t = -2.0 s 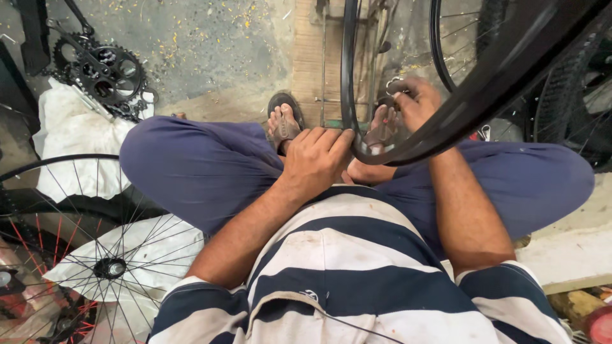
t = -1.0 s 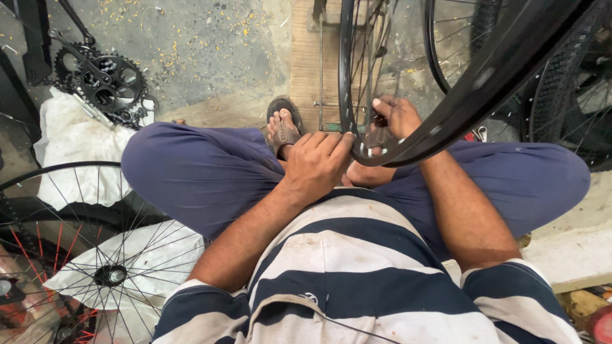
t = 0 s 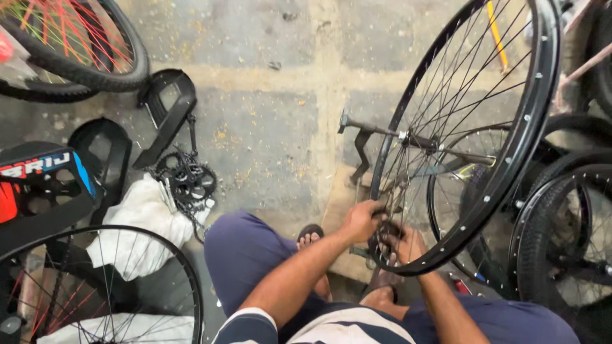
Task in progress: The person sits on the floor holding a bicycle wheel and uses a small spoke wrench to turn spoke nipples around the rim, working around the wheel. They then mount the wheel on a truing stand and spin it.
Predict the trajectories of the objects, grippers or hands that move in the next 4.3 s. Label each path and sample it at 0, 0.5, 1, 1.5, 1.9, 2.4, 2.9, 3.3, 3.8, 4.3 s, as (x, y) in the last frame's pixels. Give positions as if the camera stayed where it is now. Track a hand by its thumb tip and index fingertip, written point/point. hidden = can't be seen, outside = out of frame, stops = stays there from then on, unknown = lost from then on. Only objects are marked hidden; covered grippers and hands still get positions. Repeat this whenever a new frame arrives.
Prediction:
black spoked bicycle wheel: (447, 145) (443, 139) (439, 141) (435, 140) (430, 138) (429, 142) (445, 177) (435, 202) (435, 206) (438, 207)
small silver spoke wrench: (386, 234) (386, 233) (383, 235) (386, 238) (388, 240) (392, 244) (381, 246) (389, 251) (375, 220) (386, 248)
left hand: (389, 215)/(388, 205) (392, 218)/(392, 207) (392, 220)/(391, 210) (385, 240)/(392, 231) (385, 243)/(376, 223) (389, 243)/(403, 241) (384, 252)/(391, 237) (389, 260)/(396, 243) (379, 230)/(382, 218) (386, 258)/(398, 242)
right hand: (382, 233)/(381, 217) (384, 235)/(387, 223) (381, 236)/(377, 224) (382, 245)/(387, 225) (376, 260)/(379, 253) (402, 267)/(406, 256) (412, 276)/(420, 273) (422, 278)/(428, 271) (422, 280)/(424, 274) (398, 277)/(397, 270)

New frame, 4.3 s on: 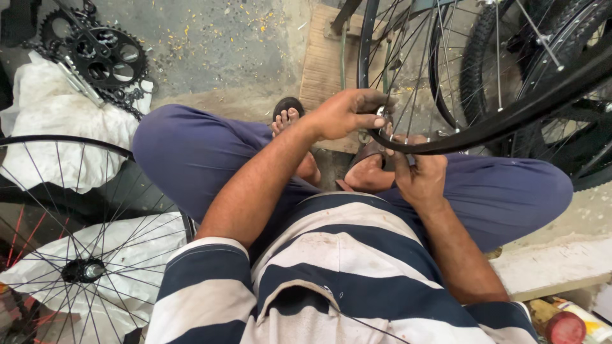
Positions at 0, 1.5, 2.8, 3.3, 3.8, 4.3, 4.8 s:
black spoked bicycle wheel: (459, 48) outside (469, 44) outside outside outside outside
small silver spoke wrench: (381, 112) (385, 108) (381, 109) (376, 107) (381, 110) (387, 112) (388, 100)
left hand: (382, 124)/(395, 103) (378, 107)/(397, 97) (385, 79)/(382, 62) (385, 79)/(388, 60) (383, 102)/(370, 83) (383, 113)/(402, 106) (390, 100)/(402, 86)
right hand: (395, 145)/(395, 137) (387, 118)/(394, 105) (380, 112)/(386, 86) (367, 107)/(370, 92) (378, 106)/(380, 84) (394, 134)/(399, 120) (388, 134)/(395, 126)

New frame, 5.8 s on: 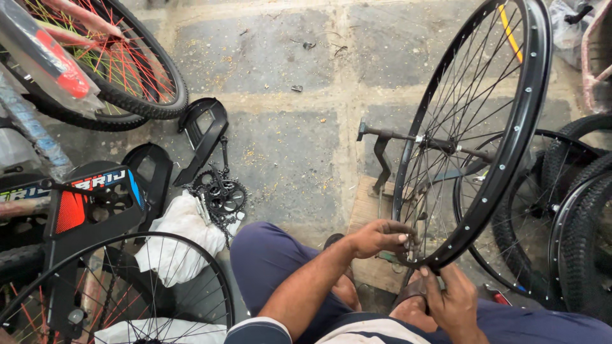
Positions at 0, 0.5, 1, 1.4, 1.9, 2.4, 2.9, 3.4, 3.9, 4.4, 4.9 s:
black spoked bicycle wheel: (457, 145) (456, 146) (456, 145) (453, 149) (454, 156) (456, 219) (460, 230) (461, 221) (458, 200) (460, 147) (458, 145)
small silver spoke wrench: (408, 239) (410, 247) (410, 247) (405, 249) (399, 255) (438, 249) (439, 248) (439, 247) (415, 262) (410, 252) (414, 254)
left hand: (411, 238)/(423, 234) (414, 249)/(421, 244) (418, 252)/(426, 240) (413, 258)/(422, 247) (408, 234)/(408, 223) (392, 286)/(398, 264) (392, 295)/(398, 275) (405, 300)/(405, 278) (409, 234)/(402, 222) (413, 231)/(414, 220) (418, 247)/(406, 233)
right hand: (426, 269)/(429, 265) (426, 269)/(430, 263) (427, 276)/(429, 263) (434, 270)/(430, 256) (396, 253)/(401, 242) (438, 250)/(442, 237) (439, 249)/(441, 239) (444, 251)/(441, 238) (416, 268)/(416, 252) (404, 256)/(404, 245) (408, 271)/(409, 266)

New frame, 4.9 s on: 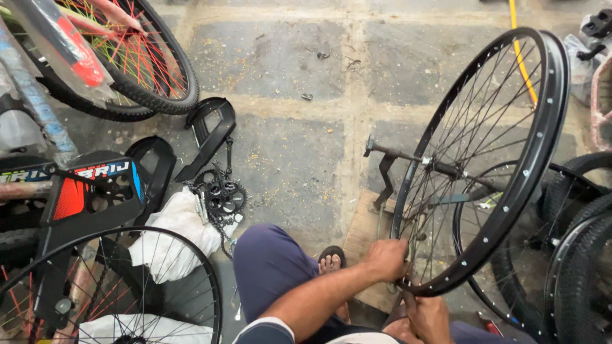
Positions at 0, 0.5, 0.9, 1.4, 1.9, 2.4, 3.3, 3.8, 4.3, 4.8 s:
black spoked bicycle wheel: (464, 169) (465, 170) (467, 173) (473, 202) (479, 228) (474, 232) (473, 210) (468, 228) (464, 236) (467, 202)
small silver spoke wrench: (411, 274) (416, 277) (421, 280) (416, 282) (437, 282) (412, 278) (414, 286) (418, 293) (401, 260) (409, 281)
left hand: (415, 267)/(405, 252) (420, 285)/(415, 275) (415, 280)/(431, 276) (409, 279)/(411, 266) (414, 256)/(413, 247) (416, 259)/(415, 251) (412, 288)/(422, 277) (417, 285)/(427, 278) (409, 271)/(411, 256) (406, 291)/(409, 274)
right hand: (403, 290)/(404, 284) (419, 301)/(421, 288) (434, 309)/(437, 294) (416, 282)/(413, 272) (435, 284)/(440, 271) (406, 283)/(419, 273) (418, 320)/(423, 300) (418, 305)/(421, 298) (421, 305)/(421, 299) (425, 308)/(426, 301)

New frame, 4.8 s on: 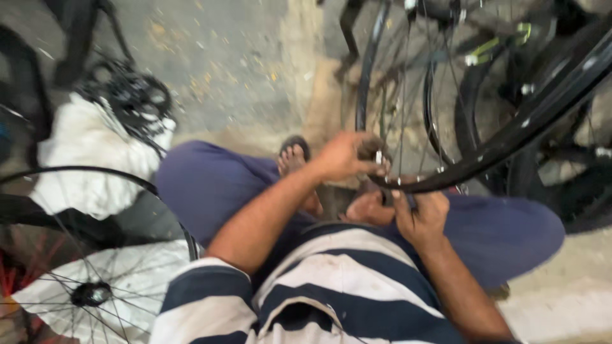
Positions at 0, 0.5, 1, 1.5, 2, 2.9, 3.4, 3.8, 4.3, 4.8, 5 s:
black spoked bicycle wheel: (459, 53) outside (462, 2) outside (441, 2) (437, 2) (450, 85) (421, 114) (421, 113) (420, 116) (423, 117)
small silver spoke wrench: (379, 158) (374, 146) (377, 149) (372, 141) hidden hidden (380, 141) (405, 138) (387, 161) (385, 163) (384, 165)
left hand: (376, 169)/(378, 149) (379, 159)/(381, 138) (374, 151)/(391, 141) (374, 150)/(386, 132) (381, 144)/(371, 139) (362, 149)/(369, 129) (402, 192)/(404, 159) (354, 196)/(365, 172) (356, 201)/(366, 176) stops
right hand: (397, 188)/(399, 181) (393, 178)/(396, 170) (395, 174)/(401, 165) (390, 175)/(395, 161) (383, 166)/(388, 152) (368, 141)/(368, 125) (377, 149)/(382, 139) (407, 142)/(407, 126) (387, 144)/(385, 144) (377, 157)/(373, 155) (376, 154)/(372, 154)

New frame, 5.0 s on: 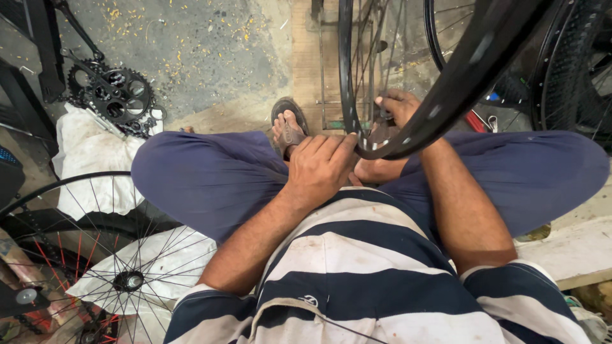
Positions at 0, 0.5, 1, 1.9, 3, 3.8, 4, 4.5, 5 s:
black spoked bicycle wheel: (411, 48) (412, 50) (412, 51) (412, 53) (443, 40) (457, 10) outside (444, 14) (449, 17)
small silver spoke wrench: (389, 109) (387, 112) hidden hidden (376, 104) (378, 103) (379, 105) (381, 111) (374, 111)
left hand: (350, 159)/(354, 135) (373, 171)/(364, 141) (339, 149)/(344, 121) (357, 163)/(355, 141) (378, 83)/(375, 71) (381, 117)/(381, 90) (391, 104)/(376, 79) (376, 107)/(385, 98) (365, 86)/(362, 85)
right hand: (377, 98)/(374, 99) (383, 83)/(381, 97) (380, 90)/(376, 101) (377, 102)/(372, 104) (384, 105)/(378, 90) (389, 132)/(396, 121) (381, 131)/(389, 120) (390, 139)/(386, 129) (382, 106)/(376, 96)

